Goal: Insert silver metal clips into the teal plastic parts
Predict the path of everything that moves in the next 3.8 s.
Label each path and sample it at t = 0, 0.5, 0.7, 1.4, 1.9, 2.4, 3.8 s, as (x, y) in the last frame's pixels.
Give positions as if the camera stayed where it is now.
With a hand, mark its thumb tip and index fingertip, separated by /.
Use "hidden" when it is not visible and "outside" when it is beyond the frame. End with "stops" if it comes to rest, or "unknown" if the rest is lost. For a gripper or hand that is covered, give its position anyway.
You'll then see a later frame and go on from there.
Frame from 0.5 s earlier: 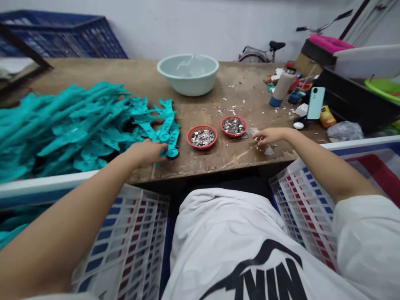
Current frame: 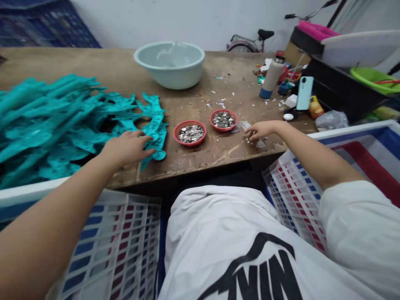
long curved teal plastic part: (154, 124) (154, 124) (154, 124) (154, 124) (159, 123) (155, 100) (220, 164)
left hand: (156, 149)/(148, 141) (159, 153)/(146, 142) (155, 149)/(145, 146) (157, 137)/(150, 135) (154, 134)/(148, 141) (137, 130)/(142, 133) (184, 196)/(201, 182)
right hand: (250, 141)/(243, 135) (249, 142)/(241, 135) (248, 141)/(241, 135) (249, 142)/(242, 136) (249, 142)/(243, 137) (244, 135)/(240, 133) (235, 144)/(239, 144)

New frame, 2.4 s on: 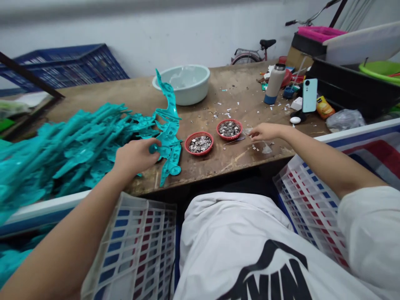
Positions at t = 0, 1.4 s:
long curved teal plastic part: (169, 118) (229, 171)
left hand: (155, 145)/(159, 146) (196, 202)/(211, 188)
right hand: (250, 141)/(247, 139) (242, 150)/(246, 150)

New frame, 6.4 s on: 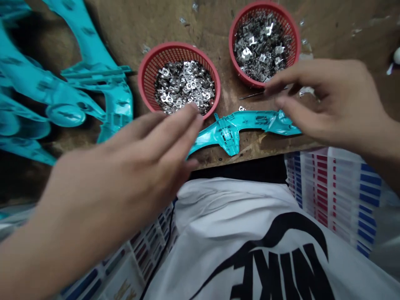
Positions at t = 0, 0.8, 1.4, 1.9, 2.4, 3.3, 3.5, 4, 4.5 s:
long curved teal plastic part: (228, 132) (228, 132) (222, 139) (222, 140) stops
left hand: (192, 171)/(216, 120) (207, 178)/(225, 156) (186, 164)/(213, 158) (193, 169)/(214, 162) (195, 166)/(214, 160) (196, 168)/(214, 158) (196, 169)/(218, 160) (193, 134)/(187, 103) (189, 135)/(183, 102)
right hand: (272, 107)/(252, 101) (261, 136)/(274, 136) (261, 118)/(249, 122) (253, 122)/(246, 130) (253, 127)/(245, 132) (250, 128)/(246, 133) (251, 130)/(249, 134) (249, 130)/(246, 131) (249, 130)/(247, 131)

